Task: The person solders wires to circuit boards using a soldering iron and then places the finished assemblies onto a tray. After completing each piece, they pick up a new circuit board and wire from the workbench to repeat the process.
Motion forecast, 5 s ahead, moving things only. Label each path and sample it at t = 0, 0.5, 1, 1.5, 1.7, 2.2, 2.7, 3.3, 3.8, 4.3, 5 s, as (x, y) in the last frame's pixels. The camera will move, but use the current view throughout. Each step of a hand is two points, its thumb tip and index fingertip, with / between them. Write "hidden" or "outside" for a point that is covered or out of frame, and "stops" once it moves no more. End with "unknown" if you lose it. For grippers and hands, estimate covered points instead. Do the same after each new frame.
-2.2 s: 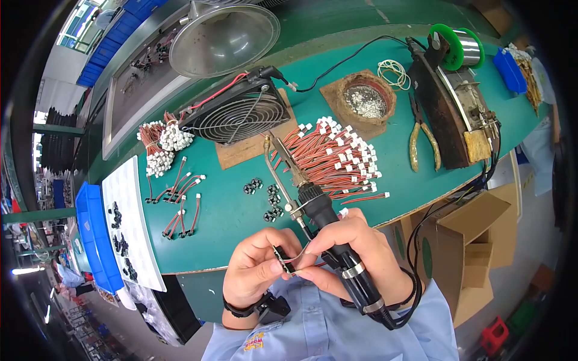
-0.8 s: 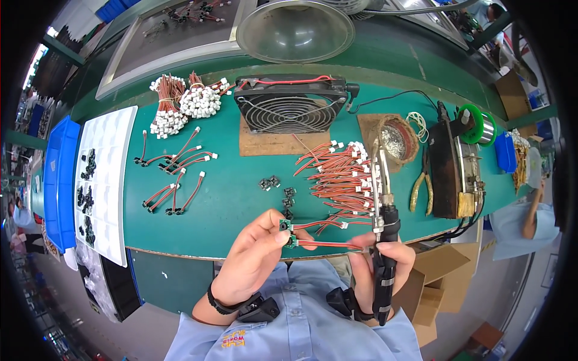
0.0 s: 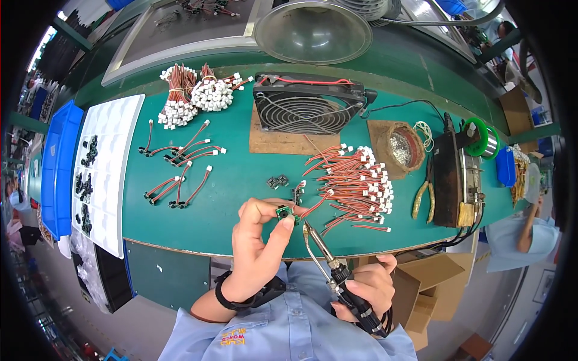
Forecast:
black soldering iron: (343, 278) (343, 278) (344, 278) (341, 281) (341, 282) (377, 283) (396, 253) (401, 238) (372, 219) (338, 263) (358, 255)
small green circuit board: (287, 215) (288, 215) (289, 217) (286, 217) (286, 218) (286, 225) (281, 239) (195, 208) (162, 197) stops
red wire with white connector: (315, 207) (315, 206) (317, 206) (316, 205) (317, 206) (329, 218) (332, 240) (227, 200) (185, 193) stops
red wire with white connector: (370, 227) (370, 227) (370, 227) (370, 227) (370, 227) (370, 227) (370, 227) (370, 227) (342, 254) (313, 278) (333, 274)
left hand: (286, 219)/(279, 218) (287, 221)/(280, 219) (293, 222)/(279, 223) (290, 225)/(278, 221) (288, 224)/(278, 221) (289, 230)/(280, 225) (280, 242)/(275, 236) (193, 210)/(192, 205) (198, 241)/(189, 226) (303, 287)/(307, 278) (319, 283)/(316, 278)
right hand: (330, 300)/(345, 283) (330, 299)/(343, 281) (331, 298)/(345, 280) (326, 304)/(344, 283) (327, 304)/(344, 283) (353, 311)/(378, 284) (373, 273)/(405, 256) (376, 246)/(391, 238) (366, 238)/(367, 229) (325, 291)/(325, 283) (326, 283)/(339, 272)

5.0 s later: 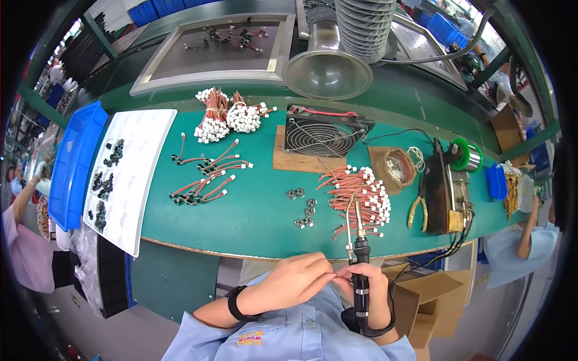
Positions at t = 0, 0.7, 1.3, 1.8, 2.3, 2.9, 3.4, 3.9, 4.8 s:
black soldering iron: (362, 253) (375, 239) (362, 230) (369, 229) (368, 226) (356, 232) (352, 238) stops
small green circuit board: (304, 222) (300, 219) (323, 260) (331, 253) (324, 258) (320, 269) (316, 274) stops
red wire with white connector: (340, 275) (348, 270) (333, 263) (336, 259) (337, 260) hidden hidden hidden hidden
left hand: (329, 279)/(326, 274) (297, 224)/(294, 213) (315, 267)/(319, 251) (326, 271)/(332, 253) (317, 259)/(324, 245) (316, 262)/(315, 254) (310, 266)/(314, 262) (310, 267)/(312, 262) (308, 271)/(311, 264)
right hand: (334, 281)/(347, 266) (348, 265)/(369, 248) (336, 269)/(357, 244) (341, 261)/(364, 238) (343, 263)/(365, 238) (328, 273)/(352, 247) (324, 278)/(349, 255) stops

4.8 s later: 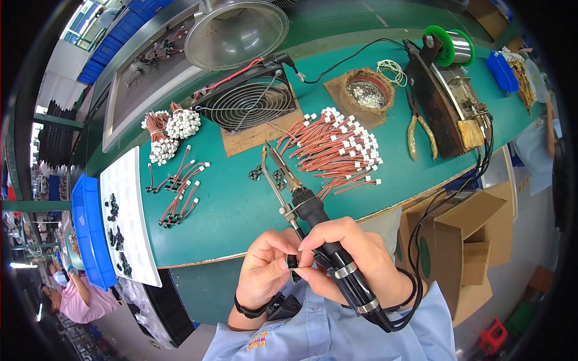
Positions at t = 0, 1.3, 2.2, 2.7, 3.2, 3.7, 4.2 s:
black soldering iron: (313, 215) (382, 207) (350, 256) stops
small green circuit board: (293, 265) (288, 230) (280, 216) stops
red wire with white connector: hidden (315, 215) (294, 193) (293, 191) (292, 190) (301, 194) (301, 192)
left hand: (283, 262)/(288, 251) (282, 230)/(281, 227) (282, 221)/(271, 214) unknown
right hand: (301, 272)/(312, 241) (368, 252)/(401, 200) (348, 284)/(348, 261) unknown

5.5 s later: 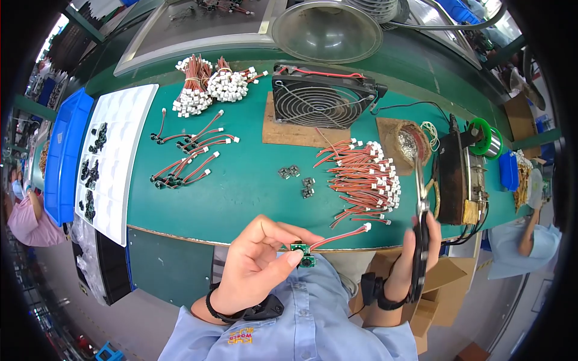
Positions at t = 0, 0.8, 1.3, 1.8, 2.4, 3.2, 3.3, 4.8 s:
black soldering iron: (422, 226) (359, 293) (357, 291) (355, 290) (356, 292) (423, 208) (425, 212) (418, 213)
small green circuit board: (303, 254) (307, 240) (306, 238) (305, 237) (305, 237) (303, 254) (304, 255) (313, 264)
red wire with white connector: (340, 236) (335, 218) (334, 217) (333, 216) (331, 213) (343, 240) (345, 241) (352, 257)
left hand: (299, 255)/(292, 243) (303, 244)/(295, 232) (304, 244)/(296, 232) (302, 243)/(296, 232) (303, 242)/(294, 232) (298, 251)/(294, 239) (300, 251)/(295, 240) (306, 262)/(307, 249)
right hand: (406, 230)/(428, 213) (342, 318)/(358, 303) (340, 314)/(355, 299) (340, 316)/(357, 296) (339, 316)/(355, 298) (414, 207)/(431, 190) (412, 210)/(430, 193) (406, 210)/(423, 193)

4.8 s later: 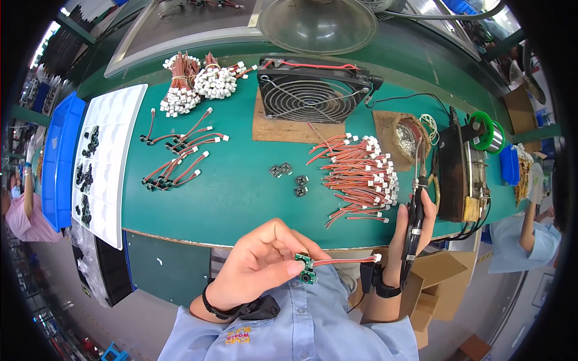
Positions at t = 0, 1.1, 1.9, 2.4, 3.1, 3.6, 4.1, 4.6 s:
black soldering iron: (416, 209) (411, 228) (371, 200) (402, 228) (357, 229) (369, 223) (368, 221) (353, 228)
small green circuit board: (305, 268) (253, 254) (258, 250) (289, 279) (300, 276) (311, 241) (311, 252) (304, 259)
red wire with white connector: (346, 261) (294, 239) (300, 244) (328, 292) (337, 281) (328, 223) (330, 243) (321, 255)
red wire with white connector: (366, 218) (366, 218) (363, 232) (360, 242) (322, 251) (326, 250) (331, 258) (323, 276)
left hand: (298, 266)/(299, 252) (248, 257)/(246, 241) (247, 245)/(253, 233) (280, 266)/(291, 258) (293, 271)/(302, 263) (308, 251)/(310, 231) (306, 257)/(313, 238) (290, 254)/(308, 243)
right hand: (405, 207)/(422, 189) (390, 226)/(405, 215) (364, 224)/(360, 208) (359, 244)/(393, 233) (330, 254)/(344, 251) (338, 249)/(363, 243) (332, 260)/(362, 236) (320, 278)/(351, 251)

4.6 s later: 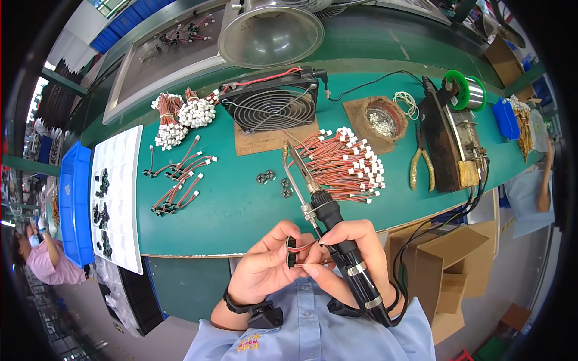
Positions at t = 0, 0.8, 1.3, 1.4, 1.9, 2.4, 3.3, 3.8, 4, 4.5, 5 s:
black soldering iron: (329, 215) (323, 218) (324, 218) (324, 218) (321, 218) (332, 214) (342, 273) (342, 268) (343, 267) (342, 270) hidden
small green circuit board: (291, 252) (289, 254) (289, 253) (289, 253) (288, 255) (292, 253) (274, 215) (277, 216) (279, 216) (277, 217) (275, 219)
red wire with white connector: (307, 246) (304, 247) (304, 247) (304, 247) (303, 248) (309, 245) (273, 197) stops
red wire with white connector: (309, 264) (300, 267) (302, 266) (302, 266) (302, 266) (314, 261) (302, 201) stops
left hand: (277, 248)/(293, 236) (277, 248)/(290, 238) (278, 247)/(291, 238) (278, 248)/(291, 238) (278, 249)/(290, 236) (285, 253)/(294, 244) (271, 218)/(272, 211) (275, 221)/(274, 212) (277, 221)/(274, 216) stops
right hand: (308, 268)/(329, 236) (302, 269)/(321, 244) (303, 270)/(323, 244) (303, 270)/(322, 244) (302, 269)/(321, 241) (313, 263)/(332, 236) (334, 296)/(343, 272) stops

